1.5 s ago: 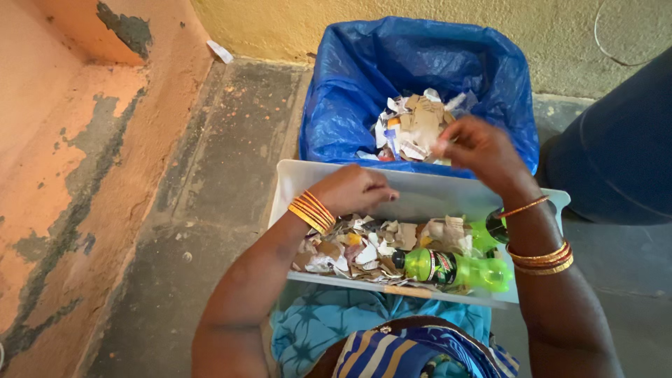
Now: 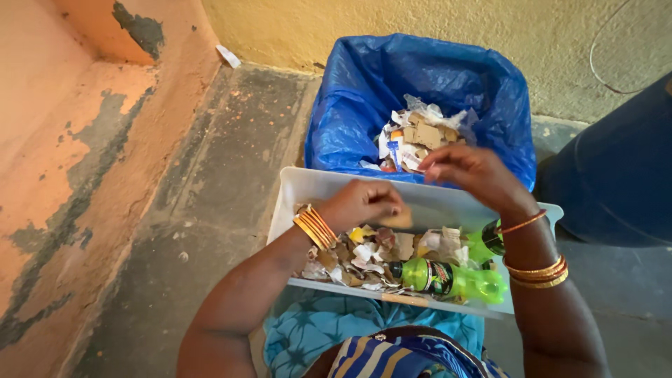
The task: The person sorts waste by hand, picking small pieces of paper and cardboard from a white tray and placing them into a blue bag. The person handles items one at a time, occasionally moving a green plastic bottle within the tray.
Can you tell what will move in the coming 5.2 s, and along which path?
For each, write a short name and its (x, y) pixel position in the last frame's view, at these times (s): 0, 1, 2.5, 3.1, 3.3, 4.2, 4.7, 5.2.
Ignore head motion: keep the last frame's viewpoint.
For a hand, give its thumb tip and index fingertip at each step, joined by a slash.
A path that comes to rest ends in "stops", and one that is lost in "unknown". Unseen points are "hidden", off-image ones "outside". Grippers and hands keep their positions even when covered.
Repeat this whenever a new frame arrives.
jagged brown cardboard piece: (397, 218) (426, 133) stops
pink printed cardboard scrap: hidden hidden hidden hidden hidden (376, 236) (387, 206) (430, 138)
small tan paper scrap: hidden hidden hidden (399, 233) (397, 230) (442, 124) hidden hidden
left hand: (396, 210)/(398, 209) (375, 255)/(373, 253) (383, 266)/(390, 257) (386, 231)/(383, 227) (384, 222)/(392, 225) (387, 225)/(394, 192) (403, 231)/(389, 153) (355, 269)/(370, 264)
right hand: (432, 172)/(424, 167) (441, 141)/(445, 128) (454, 128)/(456, 118) (450, 141)/(448, 134) (450, 142)/(449, 135) (449, 139)/(449, 124) (396, 207)/(394, 208) (464, 135)/(463, 130)

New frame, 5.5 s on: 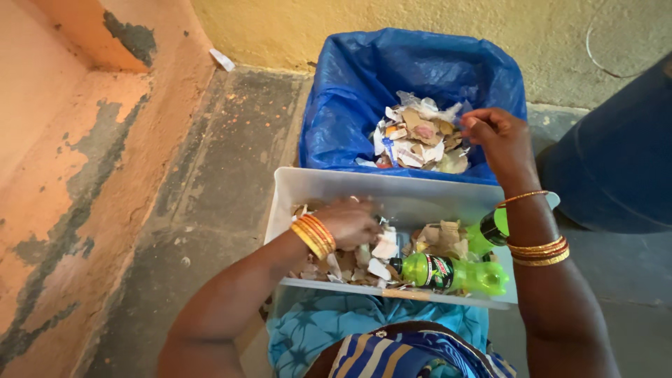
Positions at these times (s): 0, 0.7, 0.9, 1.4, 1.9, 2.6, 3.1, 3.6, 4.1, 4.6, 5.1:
white paper scrap: hidden hidden hidden (373, 213) (419, 138) hidden hidden hidden hidden hidden hidden
curved white paper strip: hidden hidden hidden hidden hidden hidden (408, 205) (430, 158) (419, 135) stops
small white paper scrap: hidden hidden hidden hidden hidden hidden hidden hidden hidden (382, 213) (395, 187)
left hand: (377, 240)/(379, 235) (369, 257)/(368, 252) (367, 229)/(366, 229) (376, 203)/(392, 177) (393, 157)/(396, 138) (398, 231)/(404, 233) (403, 192)/(412, 186) (396, 174)/(401, 169) (375, 263)/(397, 246) (389, 223)/(391, 225) (402, 182)/(408, 152)
right hand: (469, 119)/(465, 118) (470, 120)/(465, 120) (468, 121)/(463, 121) (459, 127)/(454, 125) (432, 137)/(430, 135) (450, 137)/(453, 130) (448, 139)/(449, 131) (434, 150)/(432, 142) (459, 131)/(460, 125) (457, 131)/(457, 128) (439, 147)/(435, 146)

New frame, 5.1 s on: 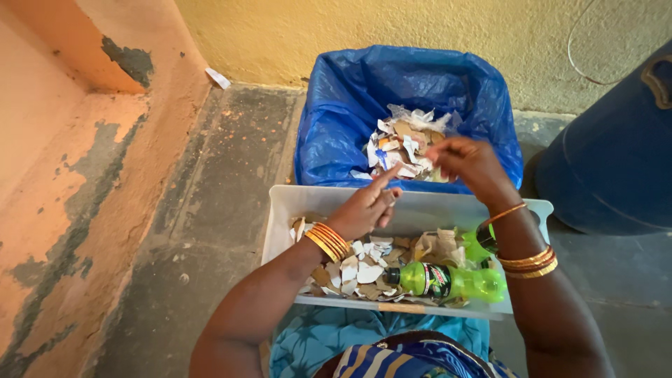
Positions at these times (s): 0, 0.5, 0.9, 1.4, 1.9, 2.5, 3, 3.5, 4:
small white paper scrap: (390, 197) (390, 191) (443, 132) hidden hidden hidden hidden hidden hidden
beige cardboard scrap: hidden hidden hidden hidden (392, 233) (406, 196) (422, 161) (422, 161) hidden
cream paper piece: hidden hidden hidden hidden hidden hidden hidden (384, 231) (381, 249)
left hand: (395, 193)/(401, 164) (390, 180)/(396, 152) (392, 242)/(391, 244) (380, 233)/(375, 235) (385, 224)/(388, 224) (397, 191)/(394, 189) (389, 280)/(386, 266) (387, 220)/(393, 217) (390, 242)/(408, 202)
right hand: (431, 157)/(427, 156) (399, 195)/(391, 189) (449, 144)/(456, 130) (447, 149)/(449, 147) (444, 148)/(447, 146) (413, 189)/(406, 184) (460, 133)/(465, 114) (450, 140)/(449, 135) (422, 172)/(416, 171)

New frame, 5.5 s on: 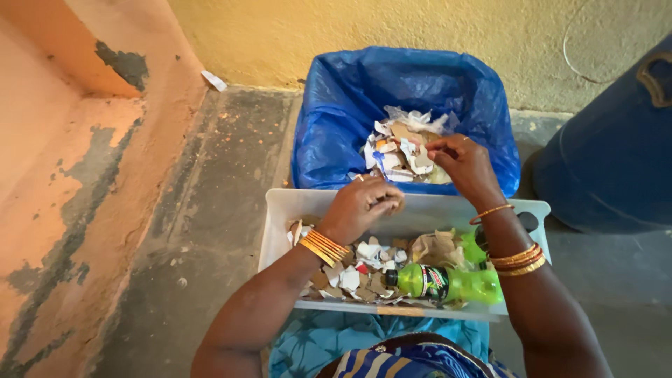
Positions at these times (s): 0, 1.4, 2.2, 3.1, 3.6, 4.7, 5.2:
small brown cardboard piece: hidden (385, 225) (432, 128) hidden hidden hidden hidden
tan cardboard strip: hidden hidden hidden (382, 217) (428, 123) (413, 150) (413, 150)
clear plastic scrap: hidden hidden hidden hidden hidden (374, 205) (437, 116)
left hand: (394, 207)/(398, 197) (370, 223)/(371, 223) (340, 238)/(337, 235) (376, 224)/(372, 218) (342, 229)/(343, 227) (364, 188)/(361, 183) (356, 264)/(355, 252)
right hand: (431, 153)/(431, 147) (424, 166)/(416, 160) (442, 138)/(438, 126) (388, 216)/(379, 210) (444, 119)/(440, 112) (397, 215)/(376, 167) (451, 119)/(446, 114)

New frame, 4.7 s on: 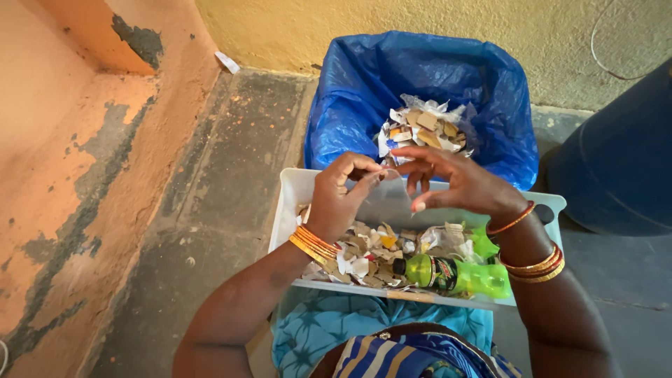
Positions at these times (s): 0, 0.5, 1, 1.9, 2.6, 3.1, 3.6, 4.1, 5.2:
clear plastic scrap: (390, 191) (457, 104) hidden hidden hidden hidden hidden hidden hidden
brown cardboard scrap: hidden hidden (376, 205) (451, 107) hidden hidden hidden hidden hidden
crumpled tan paper scrap: hidden hidden hidden hidden hidden hidden (403, 210) (422, 153) hidden
left hand: (381, 173)/(378, 168) (364, 251)/(364, 239) (369, 216)/(378, 212) (389, 245)/(380, 232) (387, 229)/(381, 232) (372, 272)/(388, 258) (394, 211)/(393, 207) (393, 193)/(392, 195) (391, 203)/(391, 195)
right hand: (413, 202)/(394, 152) (472, 108)/(467, 102) (476, 129)/(472, 121) (454, 120)/(461, 109) (460, 131)/(469, 115) (460, 129)/(467, 115) (460, 130)/(466, 118) (424, 151)/(419, 146) (412, 199)/(405, 189)

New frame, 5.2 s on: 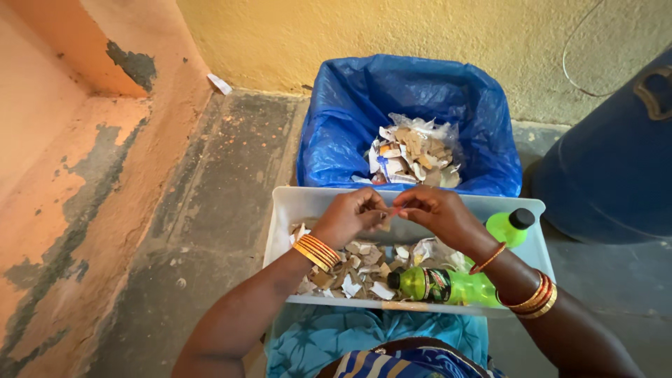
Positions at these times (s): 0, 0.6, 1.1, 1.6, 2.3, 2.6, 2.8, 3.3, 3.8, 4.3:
brown cardboard scrap: (386, 217) (437, 140) hidden hidden hidden hidden hidden hidden hidden hidden
rectangular brown cardboard scrap: hidden hidden hidden (381, 231) (432, 134) (413, 132) stops
large beige cardboard piece: hidden hidden hidden hidden hidden hidden hidden (376, 216) (405, 154) (397, 146)
left hand: (382, 217)/(382, 210) (368, 227)/(357, 230) (340, 239)/(338, 238) (368, 233)/(369, 232) (372, 234)/(362, 232) (358, 245)/(354, 245) (345, 259)/(348, 251) (383, 224)/(377, 221) (390, 207)/(386, 210) (369, 271)/(384, 262)
right hand: (402, 212)/(395, 203) (444, 144)/(442, 141) (427, 159)/(433, 133) (441, 155)/(447, 136) (428, 144)/(429, 132) (436, 145)/(444, 126) (437, 147)/(441, 134) (427, 161)/(423, 155) (421, 168)/(418, 163) (440, 152)/(448, 131)

